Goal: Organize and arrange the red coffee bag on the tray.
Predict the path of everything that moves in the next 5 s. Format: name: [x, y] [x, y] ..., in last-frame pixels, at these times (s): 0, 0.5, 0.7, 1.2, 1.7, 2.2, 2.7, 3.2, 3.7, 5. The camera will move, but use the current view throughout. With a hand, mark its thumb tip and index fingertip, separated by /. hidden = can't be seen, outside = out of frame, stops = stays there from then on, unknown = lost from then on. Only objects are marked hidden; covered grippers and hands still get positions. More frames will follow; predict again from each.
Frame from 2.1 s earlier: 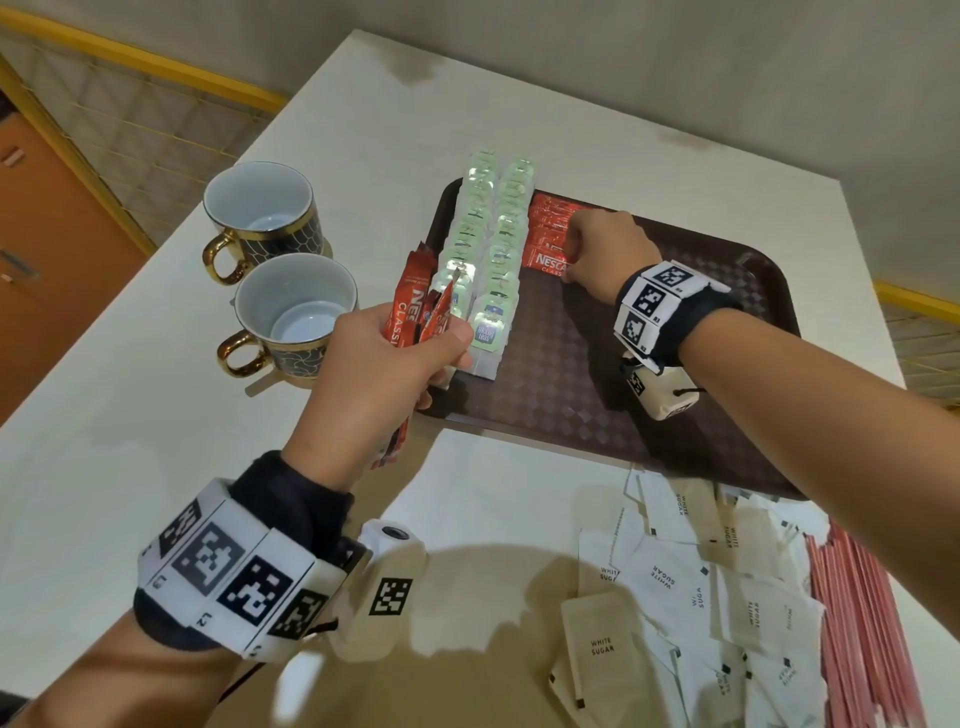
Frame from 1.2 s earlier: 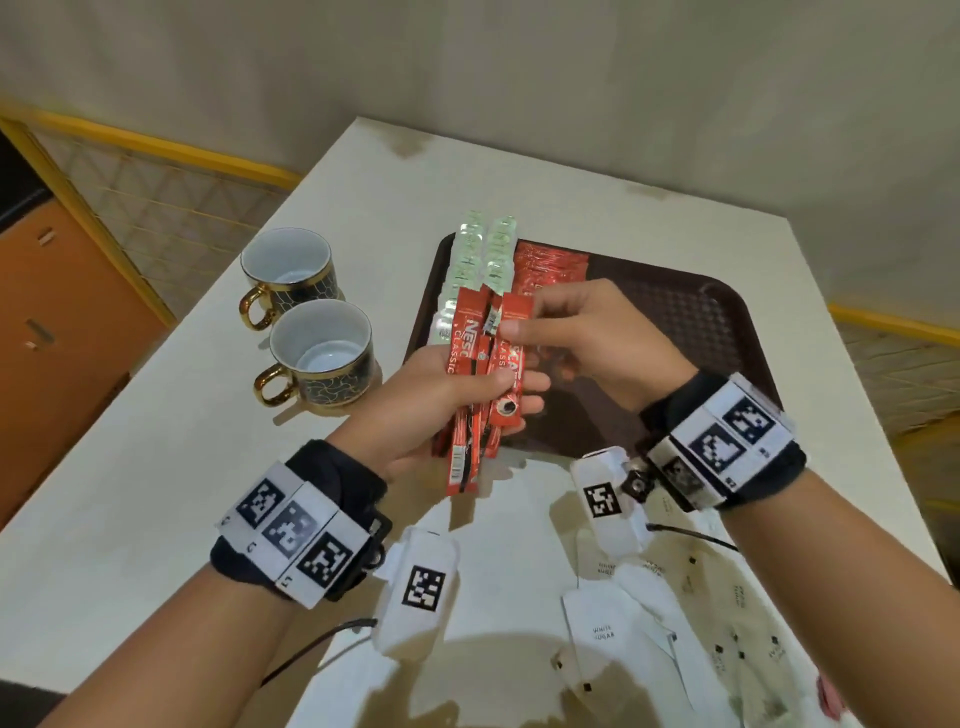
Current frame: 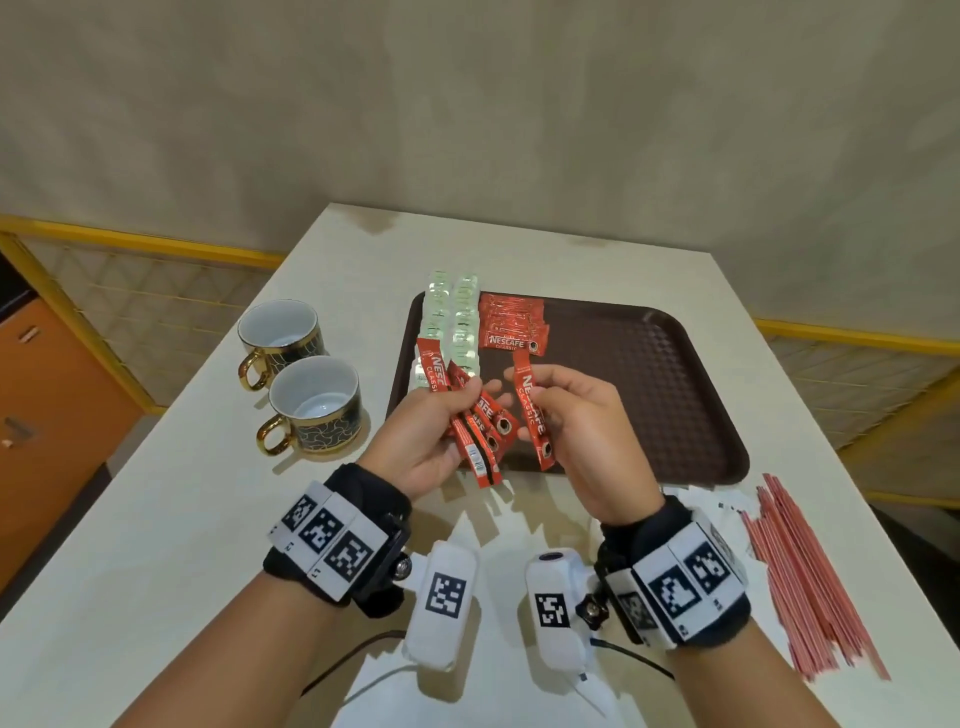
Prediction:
bunch of red coffee sachets: [465, 417] [473, 414] [475, 418] [447, 409] [444, 414] [463, 426] [464, 416] [469, 369] [410, 361] [454, 395]
red coffee sachet: [533, 408] [520, 406] [528, 417] [532, 422] [524, 401] [534, 404] [538, 395] [517, 396] [501, 341] hidden
left hand: [481, 385]/[489, 376] [496, 383]/[503, 364] [498, 386]/[503, 366] [494, 382]/[496, 379] [499, 397]/[494, 393] [515, 421]/[516, 421] [516, 412]/[515, 405] [505, 388]/[494, 387] [446, 373]/[441, 359] [484, 364]/[504, 352]
right hand: [532, 388]/[504, 382] [517, 395]/[512, 396] [521, 394]/[517, 394] [525, 409]/[515, 404] [555, 392]/[554, 372] [557, 353]/[551, 356] [561, 358]/[552, 366] [527, 400]/[516, 384] [521, 338]/[516, 338] [482, 347]/[472, 350]

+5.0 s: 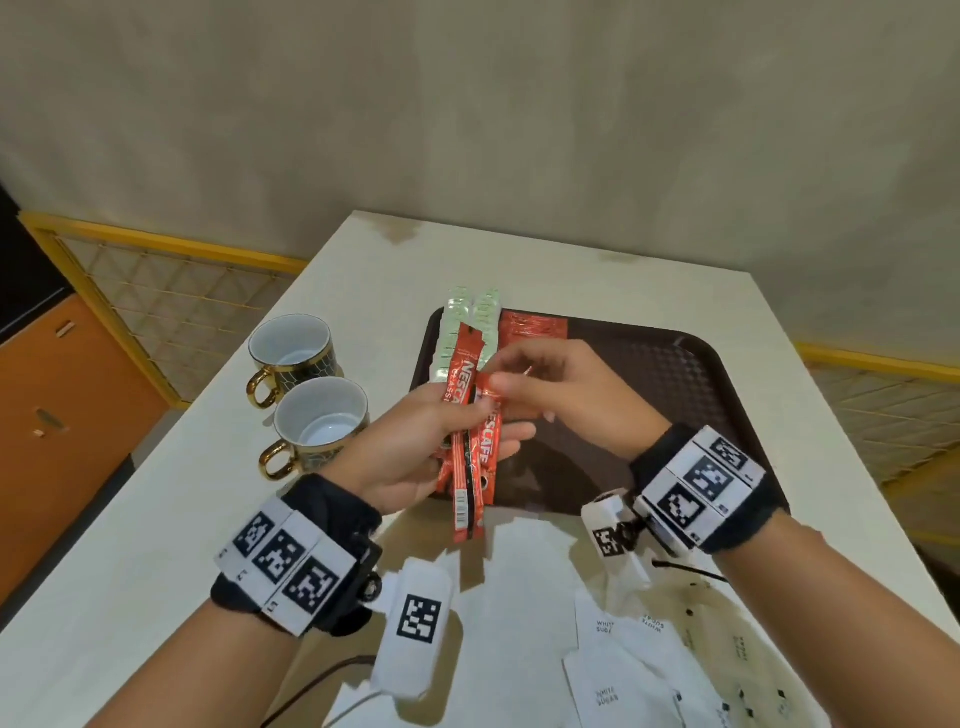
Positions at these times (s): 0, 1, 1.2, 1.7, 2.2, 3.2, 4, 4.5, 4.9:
bunch of red coffee sachets: [465, 432] [485, 418] [489, 424] [465, 415] [406, 428] [463, 418] [491, 389] [471, 400] [460, 401]
red coffee sachet: [487, 428] [623, 413] [584, 407] [536, 489] [567, 465] [547, 481] [563, 461] [535, 446] [535, 419]
left hand: [499, 400]/[522, 387] [491, 393]/[505, 393] [501, 396]/[508, 386] [485, 395]/[500, 378] [436, 413]/[443, 413] [478, 396]/[483, 391] [521, 416]/[516, 419] [510, 415]/[508, 413] [501, 420]/[498, 410]
right hand: [498, 381]/[488, 383] [626, 364]/[597, 367] [582, 383]/[574, 390] [526, 459]/[524, 472] [560, 452]/[554, 455] [549, 470]/[542, 466] [555, 441]/[551, 451] [522, 430]/[538, 426] [562, 408]/[566, 386]

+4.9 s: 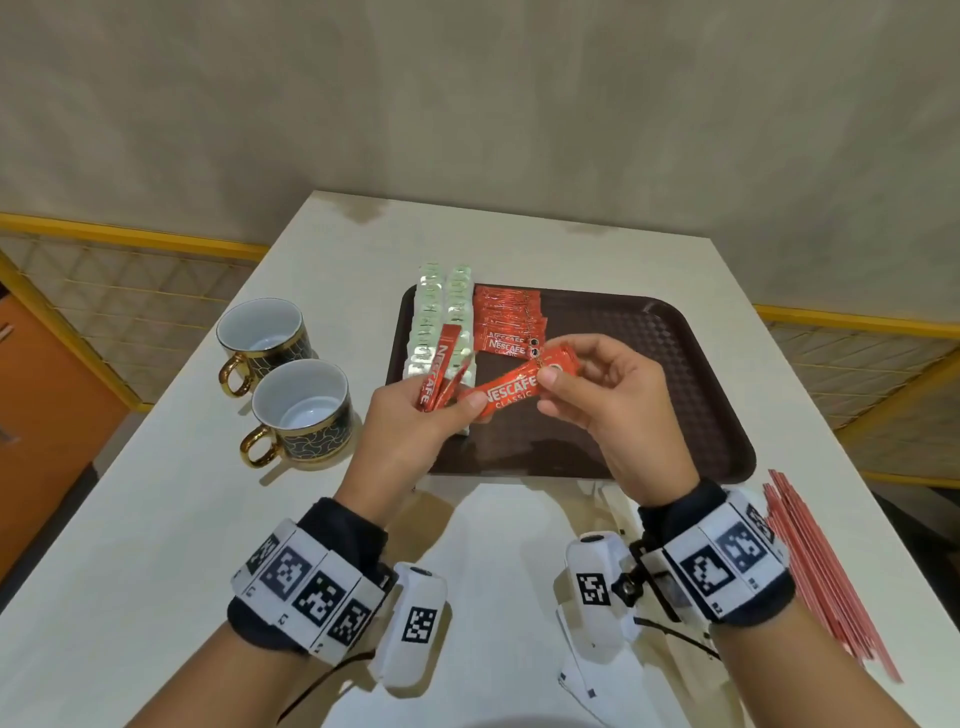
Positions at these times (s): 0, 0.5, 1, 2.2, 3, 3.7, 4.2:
bunch of red coffee sachets: [442, 372] [468, 384] [467, 366] [404, 382] [393, 382] [461, 416] [447, 416]
red coffee sachet: [518, 384] [535, 385] [510, 406] [505, 354] [500, 354] [505, 358] [512, 362]
left hand: [485, 388]/[480, 379] [513, 403]/[507, 398] [496, 395]/[489, 392] [437, 393]/[426, 385] [428, 387]/[425, 391] [486, 395]/[494, 381] [447, 384]/[468, 374]
right hand: [543, 371]/[545, 351] [563, 352]/[551, 353] [521, 414]/[511, 392] [506, 366]/[511, 343] [503, 366]/[509, 340] [484, 360]/[473, 361] [552, 378]/[550, 367]

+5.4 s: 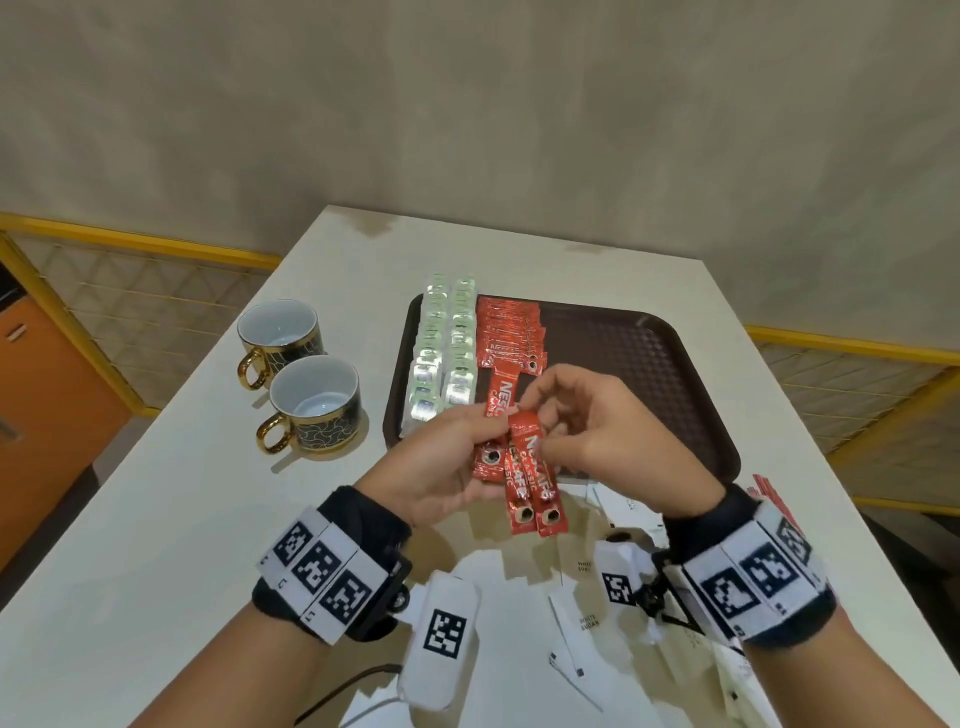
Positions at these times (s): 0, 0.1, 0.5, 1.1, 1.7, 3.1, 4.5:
bunch of red coffee sachets: [510, 447] [513, 452] [506, 440] [548, 394] [484, 393] [468, 433] [496, 380]
left hand: [513, 417]/[539, 420] [514, 423]/[538, 427] [509, 417]/[528, 409] [451, 380]/[475, 369] [491, 378]/[530, 387] [410, 354]/[437, 390] [471, 374]/[474, 360]
right hand: [535, 448]/[523, 417] [530, 443]/[527, 403] [511, 418]/[524, 406] [545, 414]/[536, 397] [482, 437]/[485, 417] [463, 441]/[450, 421] [499, 388]/[497, 374]

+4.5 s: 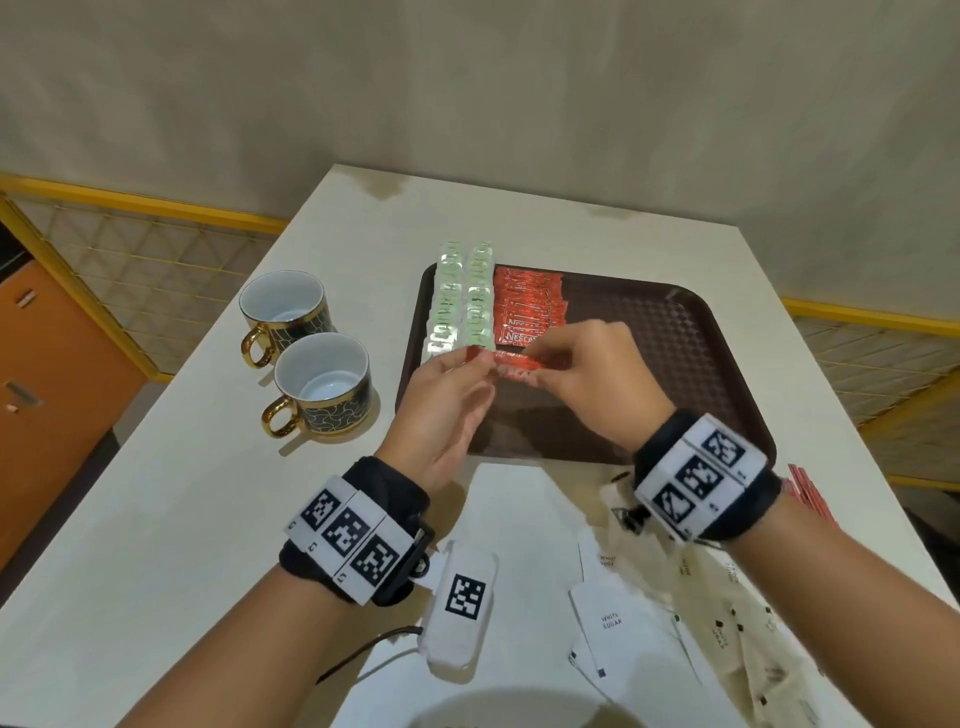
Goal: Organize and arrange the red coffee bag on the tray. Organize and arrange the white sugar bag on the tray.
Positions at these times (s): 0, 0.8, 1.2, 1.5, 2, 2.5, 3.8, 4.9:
bunch of white sugar packets: hidden hidden hidden hidden hidden hidden [612, 568] [561, 469]
few white sugar packets: hidden hidden hidden hidden hidden hidden [651, 570] [669, 429]
left hand: [490, 358]/[493, 341] [472, 365]/[464, 349] [471, 375]/[468, 359] [469, 382]/[469, 367] [463, 391]/[459, 374] [629, 480]/[618, 436] [599, 591]/[605, 541] [554, 458]/[565, 453]
right hand: [520, 372]/[517, 356] [540, 350]/[534, 336] [543, 340]/[543, 327] [574, 308]/[568, 318] [561, 297]/[556, 298] [726, 373]/[714, 377] [662, 607]/[656, 559] [664, 437]/[648, 434]

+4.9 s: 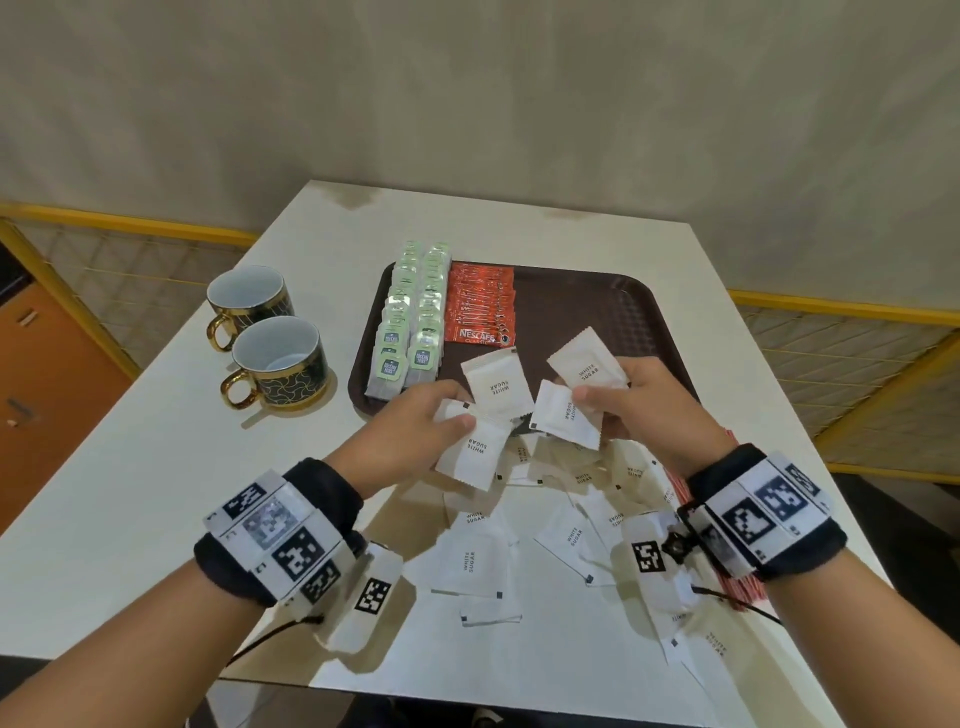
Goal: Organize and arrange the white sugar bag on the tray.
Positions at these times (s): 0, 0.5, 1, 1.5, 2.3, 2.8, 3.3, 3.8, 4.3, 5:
bunch of white sugar packets: [483, 420] [475, 440] [462, 406] [431, 399] [346, 386] [317, 393] [351, 416] [363, 416] [380, 414] [414, 397]
few white sugar packets: [581, 383] [559, 370] [545, 344] hidden hidden hidden hidden hidden hidden hidden
white sugar packet: hidden hidden hidden hidden [431, 497] [450, 429] [462, 481] hidden hidden hidden
small stack of white sugar packets: [468, 570] [468, 570] [468, 570] [468, 570] [468, 570] [468, 570] [468, 570] [468, 580] [451, 572] [432, 377]
left hand: [475, 410]/[487, 407] [474, 403]/[485, 405] [471, 391]/[472, 374] [418, 319]/[468, 358] [350, 357]/[397, 359] [323, 337]/[362, 330] [361, 359]/[394, 362] [382, 367]/[409, 369] [396, 367]/[428, 373] [395, 324]/[467, 352]
right hand: [577, 391]/[564, 389] [548, 387]/[545, 398] [509, 358]/[495, 363] [479, 398]/[454, 328] [417, 502]/[454, 460] [444, 418]/[446, 417] [467, 493]/[461, 457] [475, 605]/[462, 547] [465, 612]/[467, 548] [435, 387]/[430, 360]

